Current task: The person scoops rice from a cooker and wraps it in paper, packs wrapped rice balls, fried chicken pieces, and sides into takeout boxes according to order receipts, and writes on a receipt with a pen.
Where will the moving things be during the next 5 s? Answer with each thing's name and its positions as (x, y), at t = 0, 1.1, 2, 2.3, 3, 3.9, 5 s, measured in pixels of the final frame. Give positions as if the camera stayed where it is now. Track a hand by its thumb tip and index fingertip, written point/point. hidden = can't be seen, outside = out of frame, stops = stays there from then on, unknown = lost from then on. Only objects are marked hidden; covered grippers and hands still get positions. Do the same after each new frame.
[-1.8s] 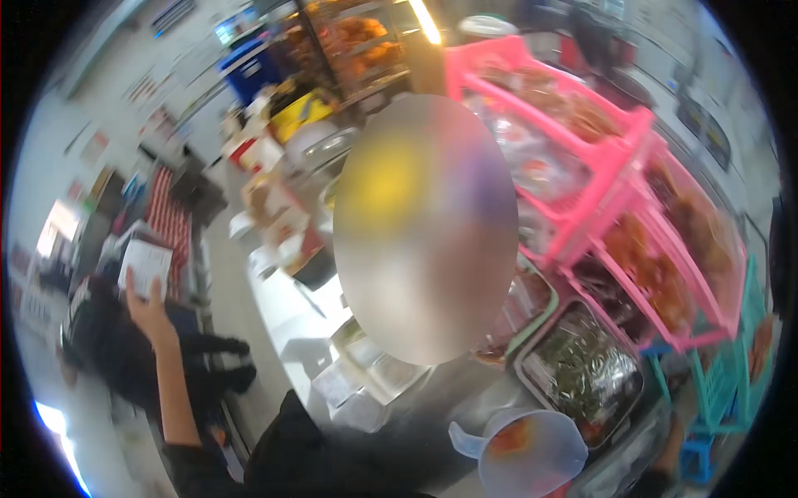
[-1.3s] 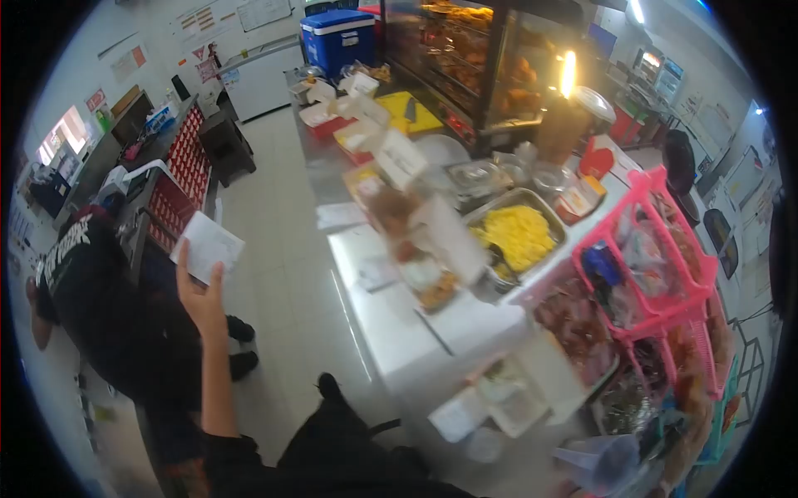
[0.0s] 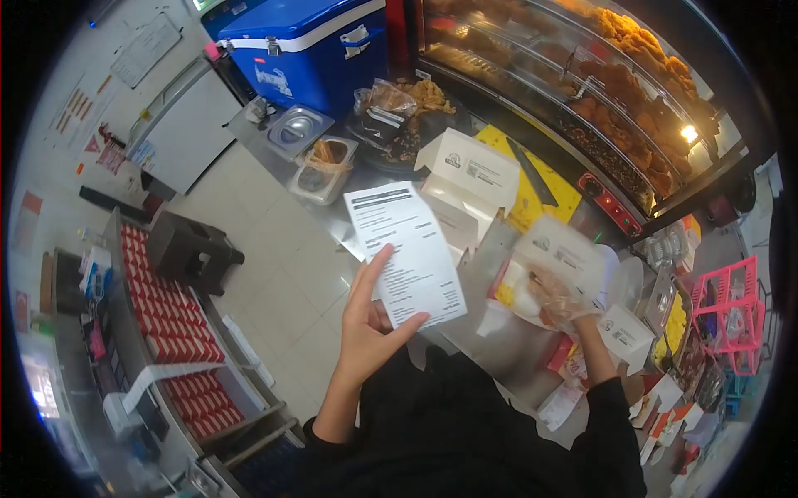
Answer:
short order receipt: (405, 254) (461, 339) (508, 360) stops
takeout box with rice, egg and chicken: (536, 289) (545, 295) (545, 323) (545, 314) (546, 326) stops
takeout box with wrapped rice ball: (423, 253) (423, 253) (442, 266) (447, 263) (447, 263) (451, 260) (450, 278)
takeout box with unwrapped rice: (454, 218) (454, 218) (480, 220) (493, 239) stops
long order receipt: hidden hidden outside outside outside (507, 78) (560, 89)
left hand: (424, 316)/(390, 246) (447, 362)/(459, 327) (418, 218)/(429, 217) (388, 184)/(386, 175) outside (489, 102)/(485, 46) (553, 133)/(547, 68)
right hand: (534, 291)/(533, 275) (541, 332)/(546, 336) (494, 261)/(498, 263) (542, 285)/(539, 286) (507, 219)/(509, 217) (487, 262)/(489, 259) (572, 249)/(570, 228)

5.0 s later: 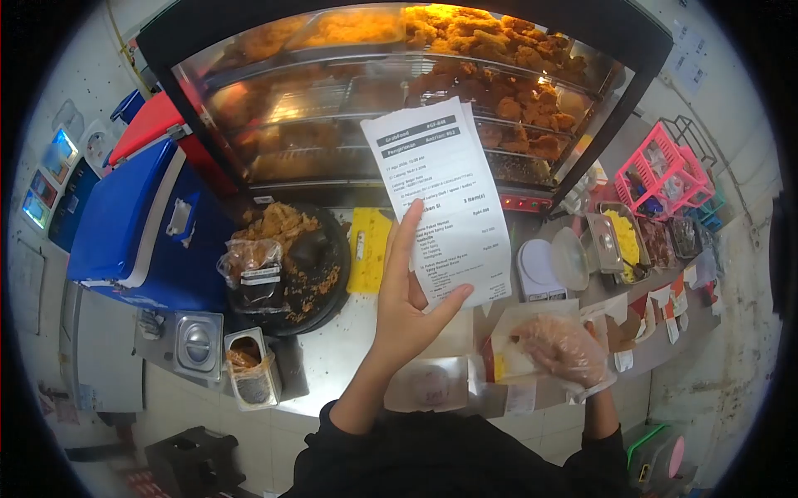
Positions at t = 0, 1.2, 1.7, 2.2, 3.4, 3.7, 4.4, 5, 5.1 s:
long order receipt: (439, 205) (403, 194) (374, 208) (347, 258) (323, 345) (326, 344) (390, 264) (394, 213) (392, 212)
small fried chicken piece: hidden hidden (454, 84) (487, 124) hidden hidden hidden (469, 322) (469, 322)
left hand: (467, 291)/(416, 202) (435, 246)/(389, 186) (413, 259)/(354, 206) (388, 306)/(324, 256) (348, 403)/(264, 331) (351, 400)/(267, 330) (410, 321)/(358, 247) (422, 262)/(390, 213) (419, 260)/(387, 211)
right hand: (531, 349)/(519, 331) (531, 109)/(545, 113) (473, 87)/(462, 69) (481, 141)/(487, 121) (407, 351)/(406, 316) (396, 351)/(395, 318) (404, 340)/(402, 309) (523, 100)/(536, 102) (513, 102)/(527, 99)

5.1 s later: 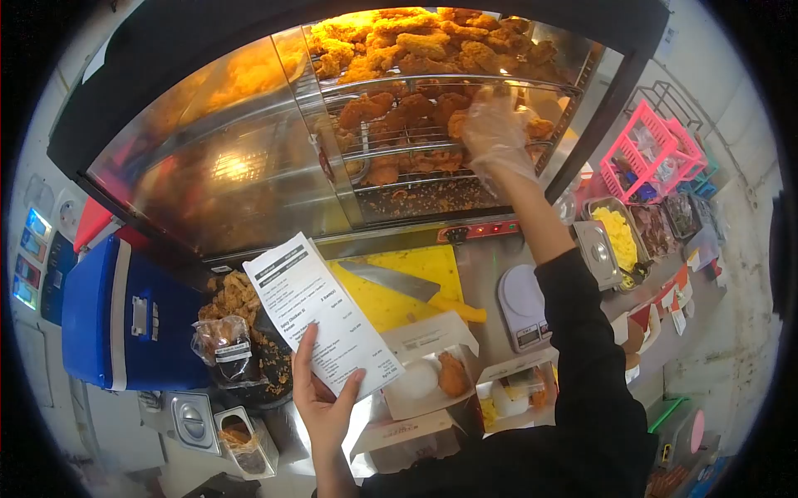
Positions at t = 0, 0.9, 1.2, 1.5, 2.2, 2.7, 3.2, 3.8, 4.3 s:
long order receipt: (322, 319) (268, 335) (257, 402) (270, 460) (315, 485) outside (453, 488) (652, 392) (693, 349)
large fried chicken piece: hidden (368, 120) (466, 165) (515, 405) hidden hidden hidden (471, 433) (471, 433)
left hand: (361, 374)/(313, 326) (322, 391)/(257, 338) (308, 453)/(236, 405) (310, 496)/(248, 455) outside/(295, 478) outside/(305, 482) outside/(406, 469) (632, 438)/(636, 386) (682, 392)/(690, 345)
right hand: (469, 116)/(487, 107) (377, 138)/(362, 107) (486, 164)/(492, 145) (515, 428)/(504, 396) (413, 451)/(427, 431) (381, 473)/(386, 443) (472, 492)/(475, 476) (622, 427)/(623, 414) (657, 402)/(657, 393)

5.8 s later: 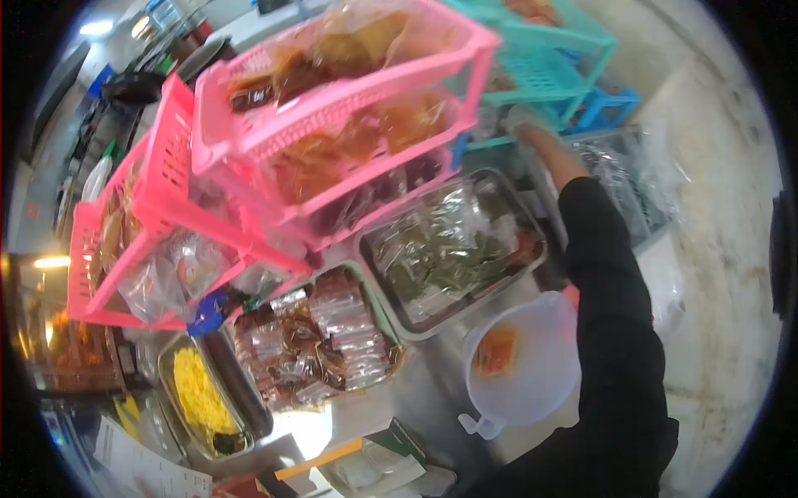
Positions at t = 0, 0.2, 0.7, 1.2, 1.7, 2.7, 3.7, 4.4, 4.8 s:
long order receipt: (147, 467) (152, 463) outside outside outside hidden hidden hidden hidden
orange and red sauce packets: hidden hidden (652, 141) hidden hidden outside outside outside outside
left hand: (195, 493)/(137, 478) (206, 491)/(143, 476) outside outside outside unknown
right hand: (503, 116)/(508, 106) (488, 116)/(488, 109) (636, 120)/(629, 122) (524, 393)/(517, 381) (547, 336)/(540, 321) outside outside outside (123, 488)/(128, 486)

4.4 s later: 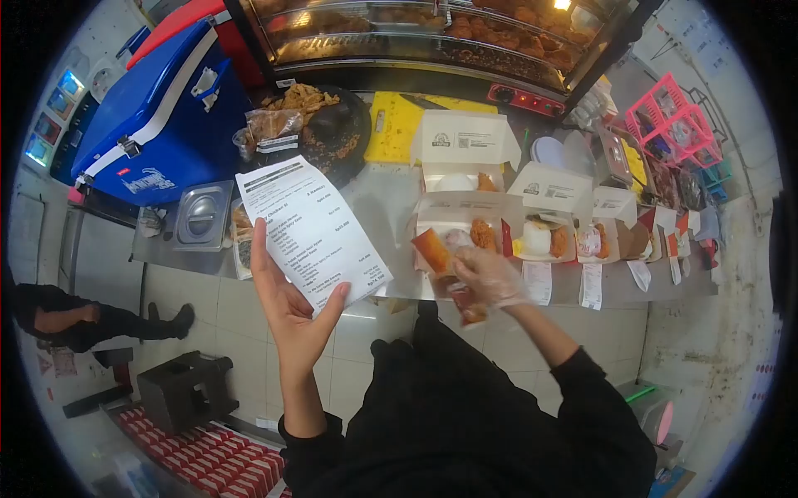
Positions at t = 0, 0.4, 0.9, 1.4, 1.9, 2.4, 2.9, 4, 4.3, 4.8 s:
long order receipt: (313, 234) (352, 174) (343, 195) (362, 227) (434, 290) (453, 285) stops
orange sauce packet: (431, 250) (439, 232) stops
orange and red sauce packets: (469, 305) (491, 193) (445, 185) (442, 176) stops
left hand: (342, 285)/(261, 220) (388, 238)/(320, 182) (386, 250)/(322, 201) (382, 272)/(346, 226) (427, 316)/(423, 274) (401, 256)/(391, 244) (407, 192)/(433, 186) (528, 177)/(498, 116) (418, 270)/(482, 203) unknown
right hand: (454, 267)/(457, 270) (481, 150)/(481, 159) (441, 178)/(454, 176) (474, 261)/(468, 245) (464, 261)/(461, 254) (467, 264)/(466, 256) (537, 300)/(536, 288) (485, 135)/(491, 103) (560, 130)/(567, 94) (555, 177)/(610, 176)

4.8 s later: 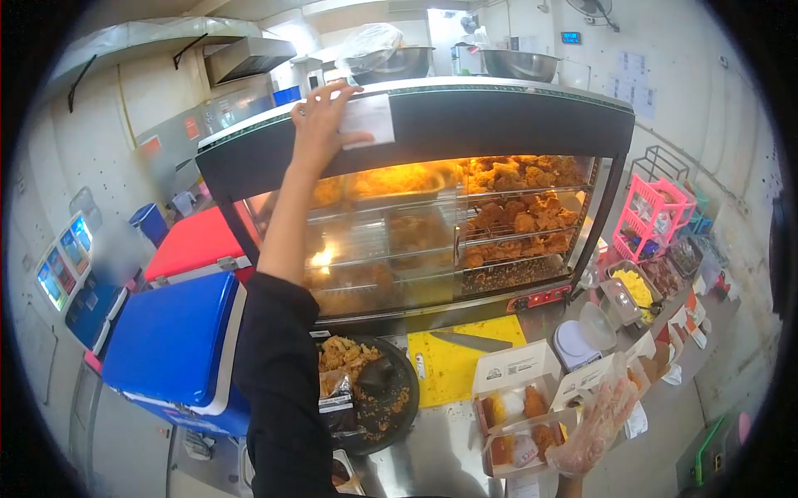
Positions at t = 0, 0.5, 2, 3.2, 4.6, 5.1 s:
left hand: (370, 137)/(361, 92) (363, 141)/(339, 104) (590, 494)/(595, 444) (475, 329)/(468, 324) (392, 144)/(379, 136) (695, 439)/(698, 426)
right hand: (599, 434)/(633, 392) (548, 405)/(578, 368) (544, 426)/(557, 397) (526, 353)/(514, 340) outside/(590, 497) outside

